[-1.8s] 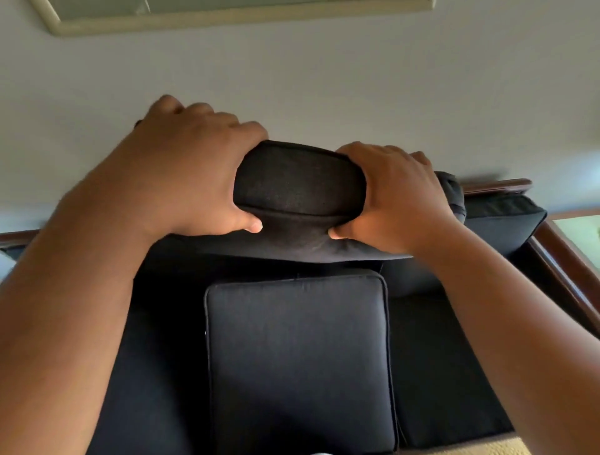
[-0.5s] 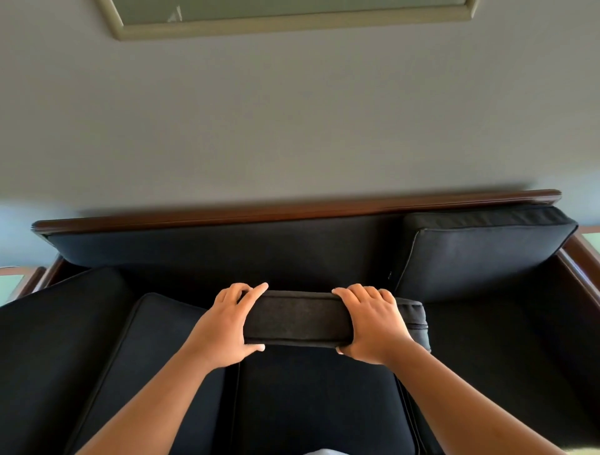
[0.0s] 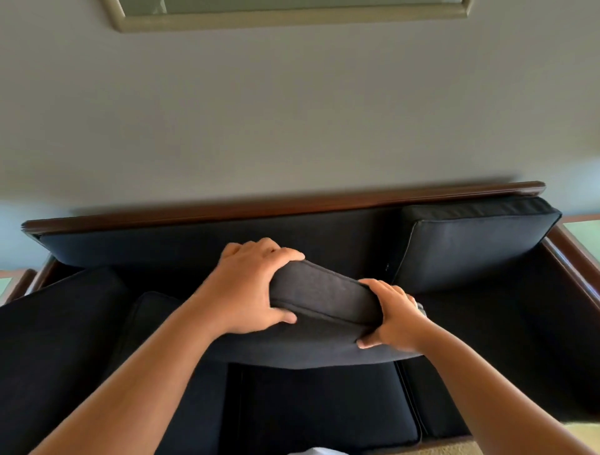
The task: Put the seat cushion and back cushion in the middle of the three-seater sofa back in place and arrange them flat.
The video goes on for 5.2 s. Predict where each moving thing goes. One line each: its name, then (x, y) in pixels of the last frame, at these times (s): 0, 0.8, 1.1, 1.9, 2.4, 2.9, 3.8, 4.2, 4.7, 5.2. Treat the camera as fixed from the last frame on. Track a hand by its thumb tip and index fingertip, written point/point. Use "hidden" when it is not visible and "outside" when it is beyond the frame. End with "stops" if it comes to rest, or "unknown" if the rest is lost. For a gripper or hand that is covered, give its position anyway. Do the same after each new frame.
dark grey back cushion: (314, 319) (310, 321) (319, 332) (389, 363) (361, 348) (350, 341) (328, 264) (317, 259) (318, 260) (325, 257)
left hand: (297, 317)/(303, 251) (299, 333)/(268, 279) (282, 363)/(264, 306) (336, 374)/(340, 327) (317, 367)/(313, 316) (301, 369)/(297, 319) (291, 258)/(279, 210) (292, 244)/(285, 195) (291, 247)/(286, 198) (286, 250)/(281, 207)
right hand: (357, 343)/(354, 283) (325, 318)/(335, 236) (387, 345)/(367, 267) (467, 398)/(450, 342) (433, 363)/(416, 317) (424, 362)/(408, 320) (367, 258)/(373, 212) (353, 247)/(362, 197) (352, 248)/(362, 198) (355, 251)/(359, 200)

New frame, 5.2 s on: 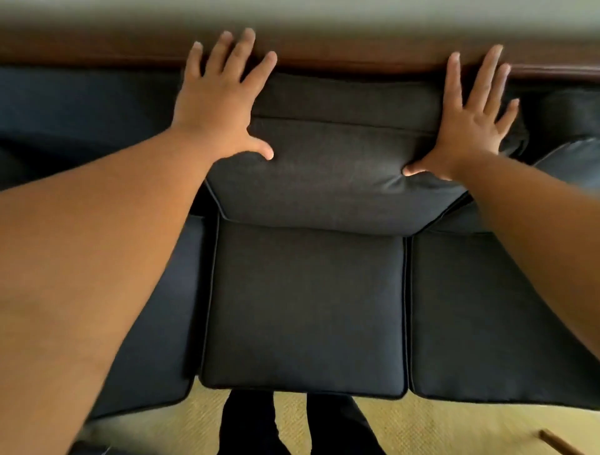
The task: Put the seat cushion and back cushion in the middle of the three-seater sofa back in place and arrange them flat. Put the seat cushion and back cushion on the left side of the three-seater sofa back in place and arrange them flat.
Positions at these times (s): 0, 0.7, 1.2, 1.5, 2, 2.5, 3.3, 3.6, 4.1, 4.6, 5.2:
dark grey back cushion: (347, 159) (341, 133) stops
dark grey back cushion: (155, 338) (155, 338) (135, 292) (154, 296) (214, 302) (307, 294) (321, 276) (337, 235) (360, 237) stops
large dark grey seat cushion: (5, 211) (5, 211) (5, 211) (5, 211) (5, 211) (5, 211) (5, 211) (5, 211) (5, 211) (5, 211) (23, 281)
left hand: (271, 156)/(267, 51) (11, 398)/outside outside/(19, 347) (25, 361)/(52, 371) (97, 399)/(53, 444) (279, 431)/outside (245, 352)/(283, 307) (192, 328)/(201, 263) outside outside outside
right hand: (404, 172)/(458, 56) (130, 362)/(140, 325) (28, 364)/(61, 354) (19, 360)/(73, 362) (153, 360)/(171, 399) (325, 351)/(337, 356) (363, 418)/(359, 341) (415, 325)/(416, 248) (102, 335)/(90, 302) outside outside

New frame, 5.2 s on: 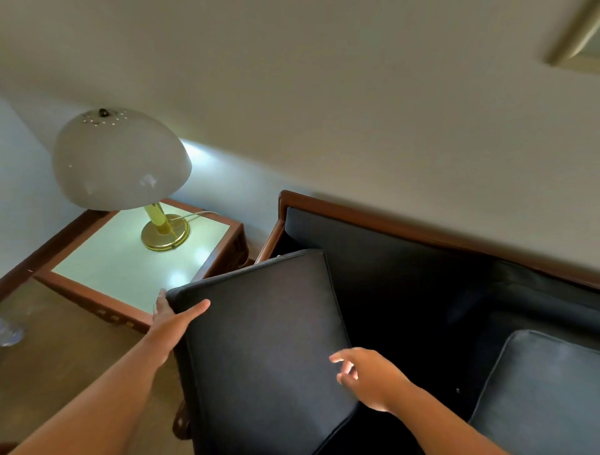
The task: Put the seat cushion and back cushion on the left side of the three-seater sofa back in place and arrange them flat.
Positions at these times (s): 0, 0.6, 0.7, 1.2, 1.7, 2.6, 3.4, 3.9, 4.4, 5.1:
large dark grey seat cushion: (262, 352) (283, 359) (296, 368) (338, 386) (358, 389) (381, 375) (367, 362) (365, 346) (337, 358) (340, 375)
left hand: (211, 304)/(165, 290) (254, 363)/(214, 329) (290, 402)/(245, 347) outside/(359, 402) (473, 383)/(411, 343) (422, 321)/(415, 355) (410, 348)/(399, 285) (375, 347)/(408, 318) (307, 361)/(314, 303) (323, 402)/(319, 336)
right hand: (339, 372)/(329, 358) (356, 395)/(344, 365) (358, 409)/(352, 358) outside/(456, 407) outside/(471, 429) outside (428, 451)/(457, 384) (427, 429)/(447, 375) (387, 395)/(381, 334) (412, 419)/(414, 353)

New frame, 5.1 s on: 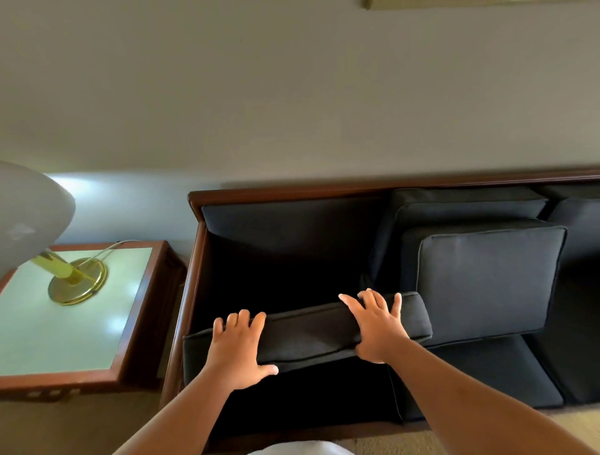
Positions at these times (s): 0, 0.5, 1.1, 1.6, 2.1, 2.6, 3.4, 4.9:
dark grey back cushion: (486, 281) (486, 281) (486, 281) (486, 281) (486, 281) (486, 281) (486, 281) (510, 318)
large dark grey seat cushion: (305, 338) (285, 345) (282, 352) (282, 375) (288, 369) stops
left hand: (280, 364)/(262, 310) (266, 395)/(292, 336) (299, 382)/(294, 339) (304, 421)/(297, 365) (268, 418)/(282, 383) (269, 368)/(269, 351) (348, 301)/(342, 290) (532, 333)/(512, 272)
right hand: (358, 343)/(345, 289) (412, 394)/(389, 347) (424, 403)/(392, 353) (420, 406)/(396, 354) (395, 393)/(378, 368) (339, 344)/(332, 329) (413, 282)/(412, 272) (559, 309)/(533, 267)

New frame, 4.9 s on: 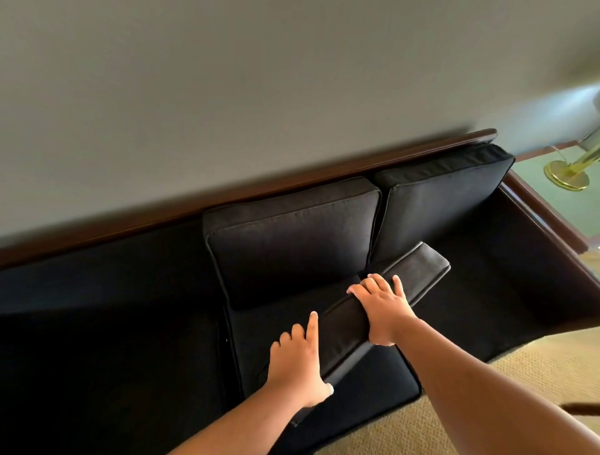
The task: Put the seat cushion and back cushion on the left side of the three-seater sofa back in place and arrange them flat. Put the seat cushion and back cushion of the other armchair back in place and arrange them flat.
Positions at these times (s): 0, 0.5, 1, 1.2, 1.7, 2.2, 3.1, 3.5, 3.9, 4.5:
dark grey back cushion: (356, 328) (366, 328) (239, 356) (170, 381) (102, 409) (113, 369) (134, 304) (131, 306) (119, 301) (153, 255)
left hand: (333, 381)/(315, 307) (306, 375)/(312, 314) (126, 409)/(143, 343) outside/(41, 382) outside outside (40, 300)/(24, 254) (42, 303)/(27, 257) (13, 312)/outside outside
right hand: (372, 332)/(350, 285) (365, 359)/(358, 296) (305, 391)/(305, 322) (230, 406)/(227, 339) (120, 442)/(109, 366) (120, 397)/(112, 346) (133, 282)/(128, 220) (138, 283)/(133, 220) (130, 277)/(116, 224) outside

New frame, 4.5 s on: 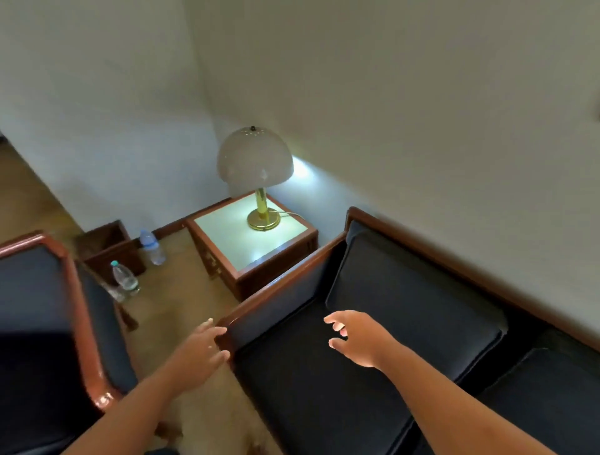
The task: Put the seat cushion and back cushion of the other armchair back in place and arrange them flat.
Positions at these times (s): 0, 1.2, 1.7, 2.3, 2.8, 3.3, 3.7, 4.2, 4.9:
left hand: (226, 356)/(226, 332) outside outside outside outside outside outside outside outside
right hand: (331, 340)/(325, 317) outside outside outside outside outside outside outside outside

